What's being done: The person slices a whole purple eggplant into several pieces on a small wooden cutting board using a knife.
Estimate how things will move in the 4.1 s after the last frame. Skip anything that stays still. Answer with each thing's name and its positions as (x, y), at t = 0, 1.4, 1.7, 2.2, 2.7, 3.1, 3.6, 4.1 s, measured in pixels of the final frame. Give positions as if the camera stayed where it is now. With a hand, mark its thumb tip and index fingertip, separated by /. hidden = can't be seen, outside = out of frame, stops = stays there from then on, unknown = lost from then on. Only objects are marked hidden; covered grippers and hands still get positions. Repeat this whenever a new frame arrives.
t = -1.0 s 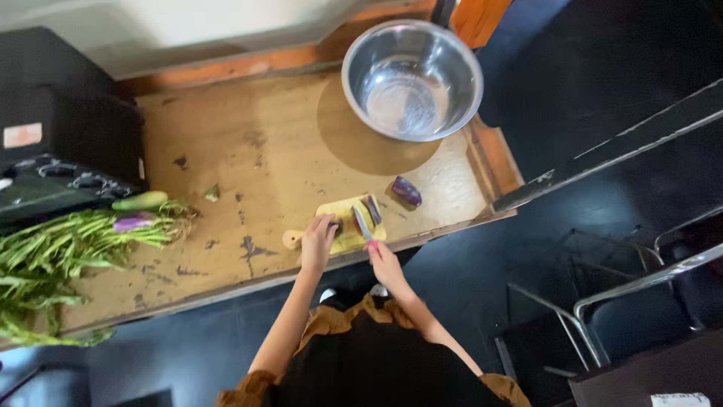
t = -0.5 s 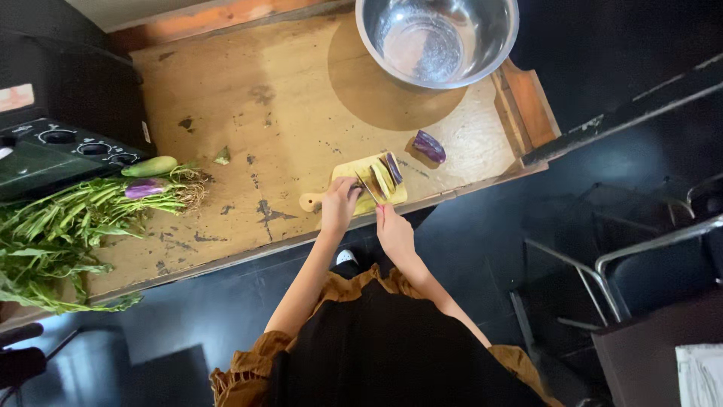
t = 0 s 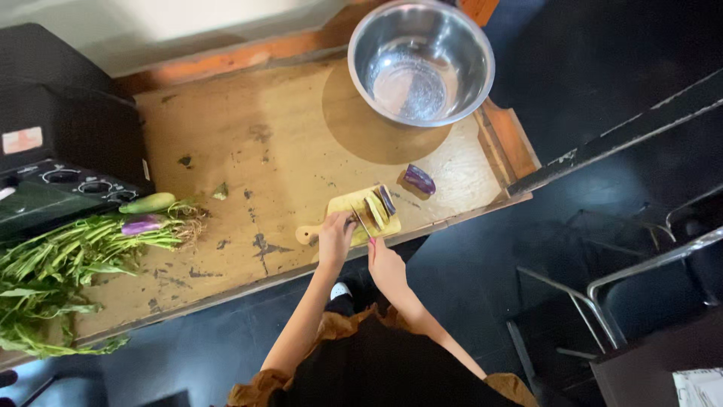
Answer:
pink-handled knife: (363, 224) (365, 228) (366, 227) (366, 228) (360, 227) (358, 229) (354, 231) (366, 238)
right hand: (370, 243)/(375, 243) (373, 242)/(378, 243) (374, 241)/(380, 243) (369, 239)/(376, 243) (364, 233)/(369, 237) (362, 237)/(368, 240) (361, 239)/(368, 243) (376, 246)/(385, 258)

